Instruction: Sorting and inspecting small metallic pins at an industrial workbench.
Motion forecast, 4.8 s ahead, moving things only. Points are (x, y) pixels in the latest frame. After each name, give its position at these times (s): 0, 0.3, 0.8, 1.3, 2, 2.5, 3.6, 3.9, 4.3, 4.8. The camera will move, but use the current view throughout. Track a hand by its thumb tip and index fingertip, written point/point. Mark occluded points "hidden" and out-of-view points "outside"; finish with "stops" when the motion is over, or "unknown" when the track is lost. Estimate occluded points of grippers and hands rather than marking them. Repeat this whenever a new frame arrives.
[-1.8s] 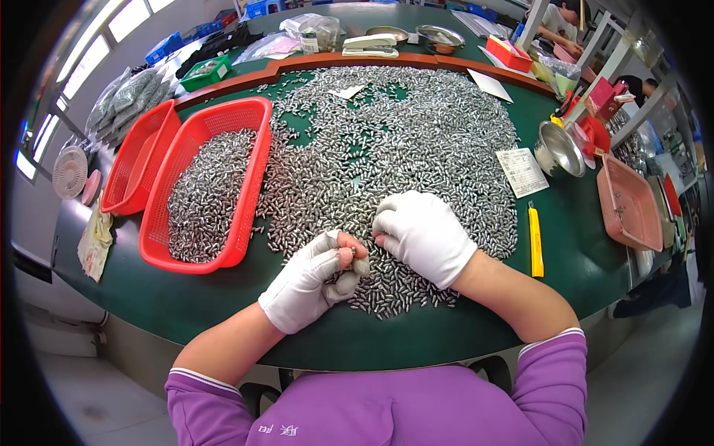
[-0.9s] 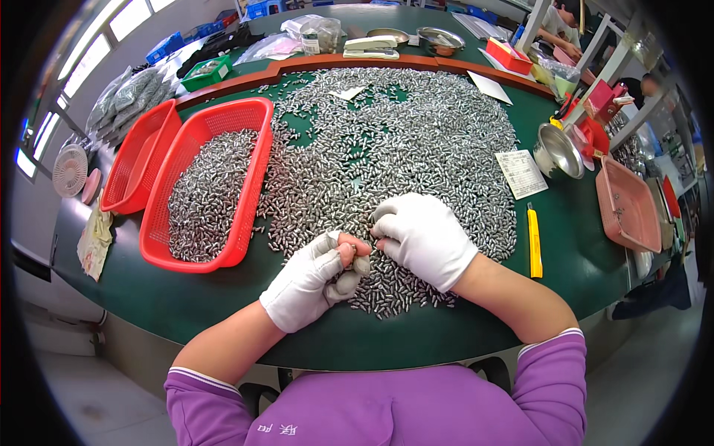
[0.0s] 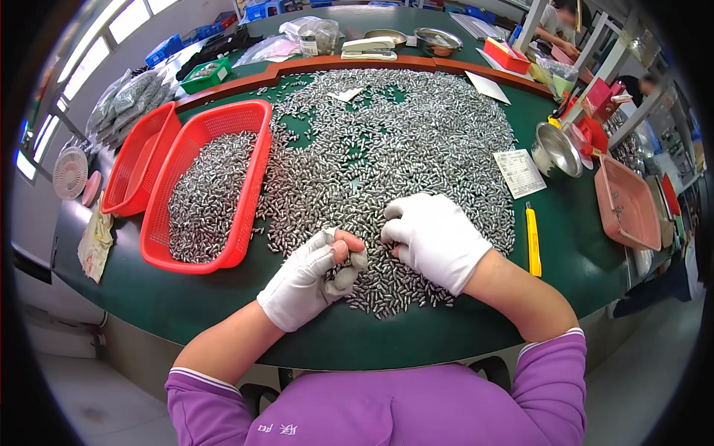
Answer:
handful of small metal pins: (340, 265) (341, 268) (343, 267) (344, 266) (341, 265) (339, 264) (341, 261) (337, 259) (336, 262) (230, 167)
left hand: (339, 243)/(355, 244) (345, 249)/(353, 248) (355, 260)/(357, 249) (344, 250)/(354, 250) (350, 253)/(354, 249) (339, 242)/(350, 248) (335, 240)/(354, 241) (333, 235)/(354, 240) (328, 229)/(346, 233) (216, 139)/(234, 135)
right hand: (396, 245)/(397, 240) (389, 238)/(391, 230) (364, 261)/(365, 247) (383, 243)/(386, 237) (369, 250)/(362, 231) (382, 247)/(381, 238) (379, 243)/(381, 230) (379, 242)/(376, 225) (358, 263)/(360, 250) (375, 222)/(372, 211)

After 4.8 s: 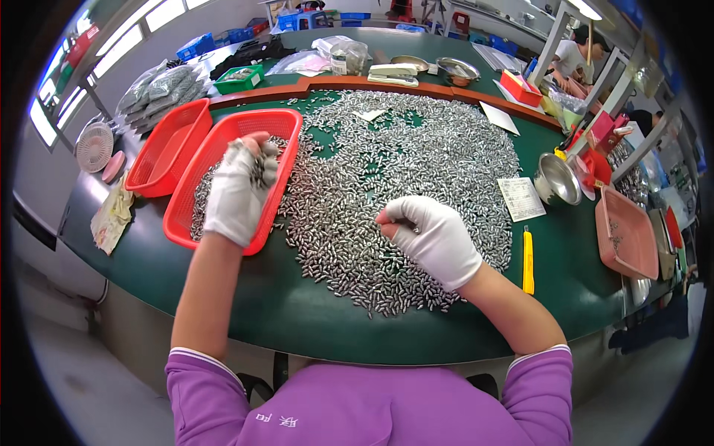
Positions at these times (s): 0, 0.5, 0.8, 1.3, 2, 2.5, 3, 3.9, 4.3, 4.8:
yellow utility knife: (528, 261) (528, 261) (528, 261) (530, 255) (373, 335) (356, 337) (353, 337) (532, 252) stops
left hand: (251, 139)/(267, 138) (335, 239)/(335, 220) (372, 300)/(368, 291) (323, 322)/(319, 319) (321, 324)/(317, 319) (320, 325)/(314, 321) (320, 324)/(313, 322) (327, 206)/(330, 199) (340, 225)/(351, 220) (346, 232)/(358, 225)
right hand: (385, 229)/(383, 219) (385, 258)/(386, 246) (379, 309)/(379, 298) (523, 275)/(541, 250) (396, 359)/(381, 320) (381, 368)/(359, 328) (380, 367)/(354, 329) (474, 248)/(475, 232) (381, 237)/(383, 231) (378, 226)/(376, 212)

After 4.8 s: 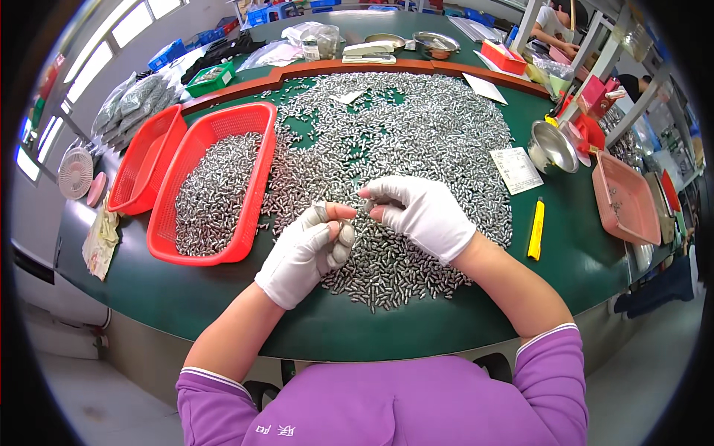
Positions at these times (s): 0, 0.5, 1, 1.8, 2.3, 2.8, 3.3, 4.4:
left hand: (334, 224)/(346, 215) (350, 237)/(351, 227) (350, 246)/(345, 232) (365, 260)/(360, 243) (354, 244)/(351, 239) (344, 237)/(347, 229) (353, 240)/(352, 234) (340, 228)/(345, 232)
right hand: (368, 213)/(364, 198) (353, 243)/(346, 226) (368, 235)/(351, 235) (356, 258)/(351, 247) (410, 181)/(396, 159) (378, 214)/(380, 208) (358, 244)/(354, 226) (403, 235)/(402, 226)

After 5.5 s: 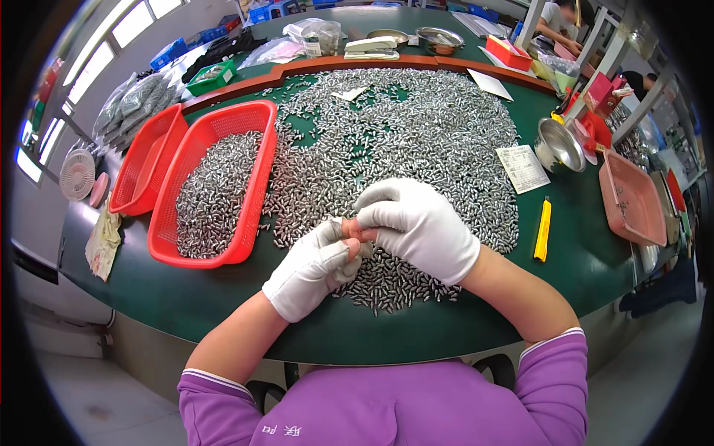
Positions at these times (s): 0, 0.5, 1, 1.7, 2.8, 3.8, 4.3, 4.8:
left hand: (358, 245)/(363, 235) (344, 224)/(357, 232) (343, 226)/(358, 231) (352, 236)/(356, 236) (353, 237)/(356, 238) (344, 227)/(359, 231) (350, 235)/(351, 234) (343, 224)/(355, 235)
right hand: (366, 236)/(363, 225) (381, 227)/(382, 220) (388, 230)/(394, 225) (375, 227)/(369, 211) (363, 239)/(363, 226) (381, 228)/(384, 219) (362, 236)/(356, 223) (386, 227)/(387, 220)

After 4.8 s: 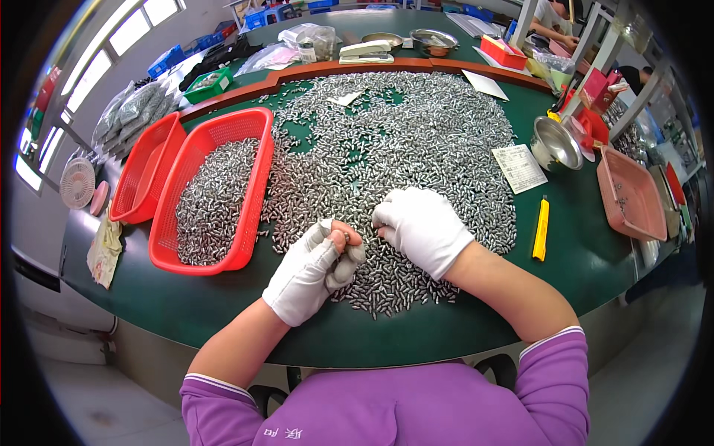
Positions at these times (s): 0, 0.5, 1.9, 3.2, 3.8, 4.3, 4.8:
left hand: (339, 229)/(351, 239) (335, 233)/(339, 230) (336, 231)/(350, 234) (349, 239)/(360, 236) (336, 229)/(356, 239) (338, 230)/(356, 241) (350, 245)/(358, 240)
right hand: (383, 231)/(384, 224) (383, 223)/(387, 219) (387, 231)/(392, 226) (369, 235)/(367, 226) (370, 248)/(371, 237) (363, 240)/(358, 223) (363, 245)/(373, 238)

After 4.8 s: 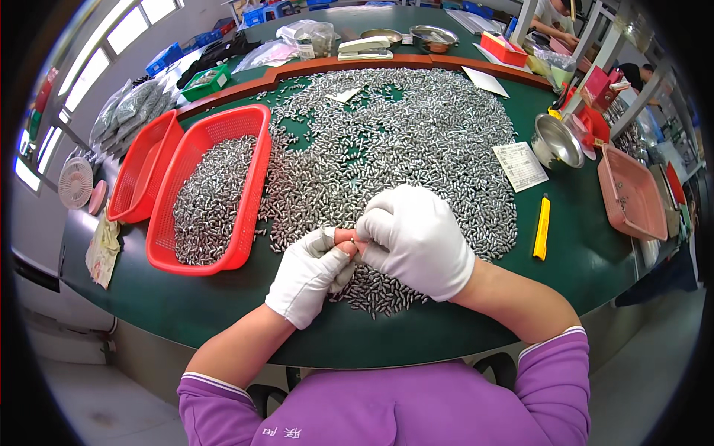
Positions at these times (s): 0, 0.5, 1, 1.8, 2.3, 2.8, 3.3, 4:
left hand: (349, 243)/(357, 238) (349, 238)/(354, 234) (332, 229)/(343, 231) (322, 219)/(333, 222) (338, 236)/(347, 229) (342, 237)/(348, 234) (342, 239)/(353, 238) (347, 239)/(355, 244)
right hand: (362, 244)/(372, 237) (395, 203)/(398, 188) (326, 170)/(297, 160) (367, 223)/(361, 213) (359, 223)/(353, 211) (384, 214)/(375, 196) (376, 220)/(376, 213) (391, 224)/(389, 212)

